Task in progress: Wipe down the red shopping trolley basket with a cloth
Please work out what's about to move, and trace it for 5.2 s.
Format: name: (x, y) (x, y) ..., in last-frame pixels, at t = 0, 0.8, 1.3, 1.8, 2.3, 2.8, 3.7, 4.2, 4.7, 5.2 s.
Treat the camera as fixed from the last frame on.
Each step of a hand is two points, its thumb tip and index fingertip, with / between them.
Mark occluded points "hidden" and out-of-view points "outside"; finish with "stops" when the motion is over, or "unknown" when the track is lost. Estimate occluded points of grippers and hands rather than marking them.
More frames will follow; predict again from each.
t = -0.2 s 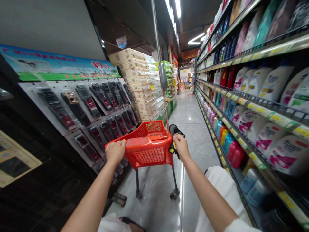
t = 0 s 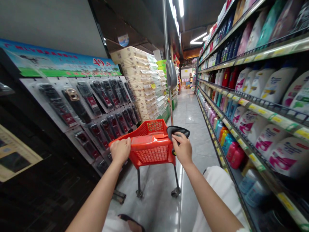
red shopping trolley: (150, 146) (154, 143) (157, 142) (157, 142) (157, 143) (157, 140) (159, 142) (159, 143) (157, 142) (151, 142)
grey and yellow cloth: (177, 132) (162, 134) (183, 126) (189, 131) (186, 126) (159, 135) (182, 127) (187, 128) (172, 125) (161, 133)
left hand: (130, 139)/(128, 146) (150, 131)/(148, 144) (149, 133)/(146, 147) (147, 135)/(144, 144) (149, 134)/(145, 143) (151, 133)/(150, 145) (155, 136)/(149, 145) (157, 135)/(152, 143) (156, 131)/(153, 142) (153, 131)/(151, 142)
right hand: (174, 138)/(171, 136) (157, 143)/(155, 137) (180, 133)/(177, 129) (182, 129)/(179, 128) (181, 129)/(179, 128) (153, 145)/(151, 142) (184, 126)/(181, 124) (181, 134)/(182, 127) (172, 130)/(169, 129) (159, 141)/(156, 134)

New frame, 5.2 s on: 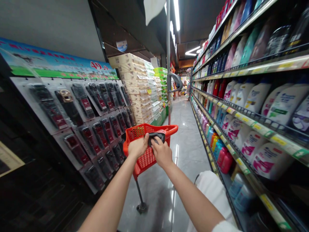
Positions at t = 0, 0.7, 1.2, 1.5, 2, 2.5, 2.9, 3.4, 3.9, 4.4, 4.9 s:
red shopping trolley: (146, 146) (150, 146) (148, 148) (147, 148) (146, 148) (150, 144) (151, 144) (151, 143) (147, 146) (151, 147) (154, 150)
grey and yellow cloth: (156, 137) (176, 129) (175, 131) (161, 139) (162, 140) (165, 142) (172, 136) (173, 135) (178, 142) (179, 139) (190, 137)
left hand: (148, 135)/(145, 146) (150, 143)/(143, 151) (147, 138)/(143, 149) (147, 139)/(145, 149) (132, 146)/(136, 154) (149, 145)/(151, 151) (151, 143)/(153, 149) (152, 141)/(159, 143) (157, 146)/(160, 143) (156, 155)/(154, 147) (158, 154)/(156, 157)
right hand: (154, 145)/(151, 138) (174, 130)/(174, 127) (169, 136)/(169, 130) (159, 146)/(156, 137) (160, 147)/(158, 137) (164, 148)/(159, 141) (170, 139)/(165, 135) (172, 138)/(167, 135) (177, 146)/(172, 144) (171, 144)/(170, 142) (187, 139)/(185, 134)

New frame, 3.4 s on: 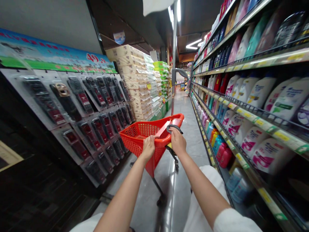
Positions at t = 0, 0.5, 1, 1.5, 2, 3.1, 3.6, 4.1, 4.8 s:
red shopping trolley: (151, 139) (147, 142) (151, 143) (154, 146) (153, 147) (152, 165) (150, 166) (149, 164) (149, 162)
grey and yellow cloth: (174, 131) (179, 137) (179, 135) (190, 132) (191, 131) (173, 145) (164, 135) (158, 137) (150, 139)
left hand: (152, 136)/(159, 138) (158, 142)/(160, 138) (156, 151)/(154, 143) (158, 150)/(156, 153) (164, 150)/(164, 152) (132, 143)/(125, 136) (123, 147)/(120, 143) (122, 147)/(120, 143) (135, 140)/(135, 135)
right hand: (172, 134)/(167, 131) (177, 142)/(172, 140) (171, 140)/(170, 137) (187, 135)/(185, 130) (183, 134)/(182, 133) (170, 153)/(169, 158) (162, 137)/(161, 123) unknown

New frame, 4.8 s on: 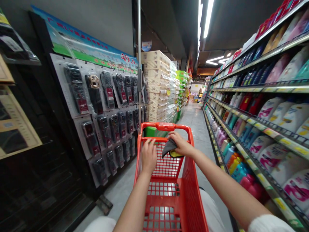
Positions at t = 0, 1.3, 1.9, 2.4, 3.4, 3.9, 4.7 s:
red shopping trolley: (167, 178) (163, 177) (160, 179) (164, 180) (161, 171) (161, 174) (164, 172)
grey and yellow cloth: (171, 149) (174, 136) (148, 136) (161, 139) (145, 123) (142, 130) (168, 123)
left hand: (154, 146)/(154, 140) (140, 152)/(133, 150) (135, 156)/(136, 154) (136, 157)/(137, 155) (134, 159)/(136, 155) (134, 158)/(136, 154) (135, 156)/(138, 154)
right hand: (176, 148)/(168, 141) (180, 139)/(175, 132) (149, 142)/(148, 135) (166, 144)/(158, 140) (147, 126)/(144, 122) (143, 131)/(138, 128) (168, 124)/(169, 123)

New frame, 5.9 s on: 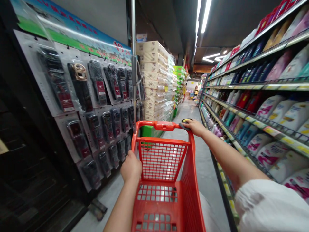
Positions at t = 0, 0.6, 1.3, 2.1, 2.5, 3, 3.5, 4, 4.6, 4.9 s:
grey and yellow cloth: (185, 124) (192, 164) (155, 137) (177, 128) (157, 125) (138, 125) (139, 125) (161, 125) (183, 129) (187, 139)
right hand: (187, 128)/(179, 125) (200, 170)/(186, 168) (159, 140)/(154, 138) (178, 132)/(174, 127) (158, 128)/(157, 125) (140, 129)/(133, 126) (141, 130)/(138, 128) (164, 131)/(158, 131) (183, 133)/(183, 133) (190, 142)/(187, 142)

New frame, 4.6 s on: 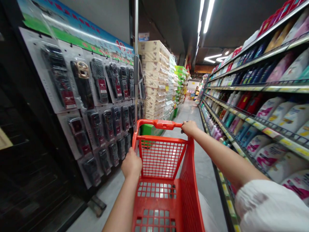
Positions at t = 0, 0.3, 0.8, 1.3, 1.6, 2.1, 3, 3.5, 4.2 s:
grey and yellow cloth: (183, 129) (187, 138) (192, 151) (158, 136) (141, 137) (173, 139) (156, 121) (138, 130) (143, 65)
left hand: (135, 153)/(135, 153) (135, 154)/(136, 153) (135, 154)/(135, 153) (134, 155)/(135, 154) (133, 156)/(133, 154) (134, 154)/(134, 154) (132, 157)/(133, 155) (132, 157)/(132, 154) (131, 159)/(129, 147)
right hand: (183, 133)/(183, 132) (190, 142)/(187, 141) (193, 154)/(184, 146) (161, 143)/(154, 136) (143, 141)/(138, 136) (176, 143)/(170, 142) (156, 121)/(157, 121) (140, 133)/(136, 127) (146, 75)/(141, 60)

